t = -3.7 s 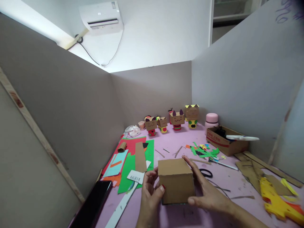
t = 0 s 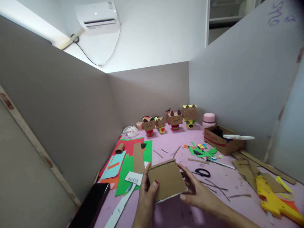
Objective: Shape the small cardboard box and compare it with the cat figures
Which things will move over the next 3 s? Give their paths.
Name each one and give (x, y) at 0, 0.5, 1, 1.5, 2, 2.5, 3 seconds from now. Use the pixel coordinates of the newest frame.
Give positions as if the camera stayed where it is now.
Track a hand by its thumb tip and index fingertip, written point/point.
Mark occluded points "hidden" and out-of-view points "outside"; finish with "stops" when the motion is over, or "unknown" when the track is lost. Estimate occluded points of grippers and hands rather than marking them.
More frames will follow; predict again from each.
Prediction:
small cardboard box: (167, 181) (166, 178) (169, 177) (168, 178) (155, 174) (148, 170) (141, 180)
left hand: (155, 178)/(148, 165) (153, 176)/(151, 165) (156, 178)/(152, 167) (158, 180)/(151, 168) (149, 179)/(159, 175) (148, 180)/(155, 175) (144, 185)/(155, 179)
right hand: (182, 198)/(176, 165) (182, 190)/(178, 164) (183, 180)/(181, 162) (184, 189)/(184, 161) (183, 187)/(180, 165) (181, 185)/(178, 168) (182, 185)/(177, 169)

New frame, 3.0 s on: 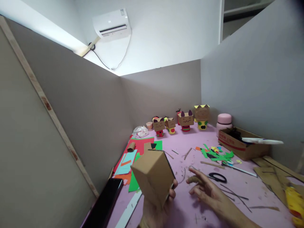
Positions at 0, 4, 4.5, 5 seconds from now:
small cardboard box: (153, 177) (177, 139) stops
left hand: (157, 182)/(167, 178) (169, 130)/(170, 129) (168, 131)/(170, 132) (164, 133)/(164, 132)
right hand: (195, 186)/(189, 169) (178, 130)/(177, 130) (177, 130)/(177, 130) (188, 133)/(187, 133)

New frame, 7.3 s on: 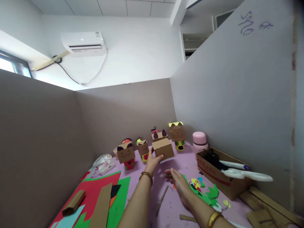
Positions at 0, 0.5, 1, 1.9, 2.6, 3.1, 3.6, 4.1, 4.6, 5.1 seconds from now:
small cardboard box: (163, 149) (163, 147) (163, 147) (163, 147) (163, 147) (164, 146) (164, 147) (154, 165) (144, 208) (199, 193)
right hand: (167, 169)/(165, 169) (167, 168)/(165, 168) (166, 168)/(164, 167) (171, 162)/(171, 159) (169, 145)/(169, 143) (171, 144)/(171, 142) (171, 145)/(171, 142) (164, 161)/(162, 160) (154, 218)/(158, 193) (212, 191)/(208, 184)

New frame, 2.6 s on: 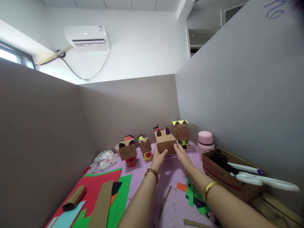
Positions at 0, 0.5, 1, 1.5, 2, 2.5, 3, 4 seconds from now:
small cardboard box: (167, 145) (167, 145) (167, 145) (157, 164) (147, 208) (207, 196) (209, 199) (139, 212)
right hand: (173, 143)/(173, 141) (175, 143)/(174, 140) (175, 143)/(174, 141) (167, 160)/(165, 158) (158, 221)/(162, 194) (224, 196)/(218, 188) (227, 199)/(221, 185) (146, 203)/(146, 187)

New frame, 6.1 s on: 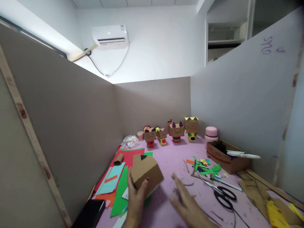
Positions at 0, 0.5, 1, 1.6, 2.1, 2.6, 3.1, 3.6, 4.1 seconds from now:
small cardboard box: (147, 177) (137, 173) (137, 172) (145, 176) (167, 183) (170, 186) (172, 188) stops
wide brown cardboard strip: (136, 160) (136, 160) (136, 160) (136, 160) (136, 160) (136, 160) (136, 160) (135, 171) hidden
white barcode label: (126, 194) (126, 194) (126, 194) (126, 194) (126, 194) (126, 194) (137, 197) (136, 182) hidden
left hand: (145, 177)/(131, 167) (140, 173)/(122, 166) (139, 172)/(122, 167) (145, 174)/(130, 166) (162, 191)/(150, 172) (166, 205)/(162, 176) (140, 205)/(137, 189) (141, 179)/(134, 178) (125, 178)/(124, 176)
right hand: (167, 199)/(169, 176) (193, 194)/(185, 180) (172, 185)/(170, 173) (193, 217)/(180, 195) (178, 199)/(171, 166) (175, 202)/(175, 175) (180, 204)/(180, 179) (181, 205)/(179, 181) (181, 202)/(178, 182)

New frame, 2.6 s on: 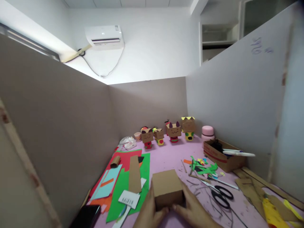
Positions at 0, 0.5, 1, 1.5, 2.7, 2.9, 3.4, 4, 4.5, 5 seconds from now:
small cardboard box: (167, 189) (170, 191) (170, 192) (169, 192) (168, 193) (168, 193) (168, 192) (174, 189) stops
wide brown cardboard strip: (135, 174) (135, 174) (134, 175) hidden (119, 199) (122, 186) (127, 168) (123, 169) stops
white barcode label: (129, 199) (132, 203) (131, 187) hidden outside (110, 218) (113, 203) (115, 188) stops
long white paper strip: (123, 215) (123, 215) (123, 215) (123, 215) outside outside outside (110, 202) stops
green paper sheet: (125, 184) (125, 184) (125, 184) (125, 184) (125, 184) (125, 184) (125, 184) (125, 184) (136, 177) (128, 180)
left hand: (164, 209)/(159, 179) (137, 211)/(133, 194) (138, 183)/(130, 182) (121, 183)/(120, 181) (119, 221)/(116, 201) unknown
right hand: (172, 206)/(172, 177) (178, 207)/(177, 181) (179, 209)/(177, 183) (179, 205)/(176, 184) (179, 205)/(175, 187) (179, 205)/(176, 187) (179, 202)/(176, 185) (182, 196)/(182, 181) (179, 194)/(179, 176) (180, 197)/(179, 178)

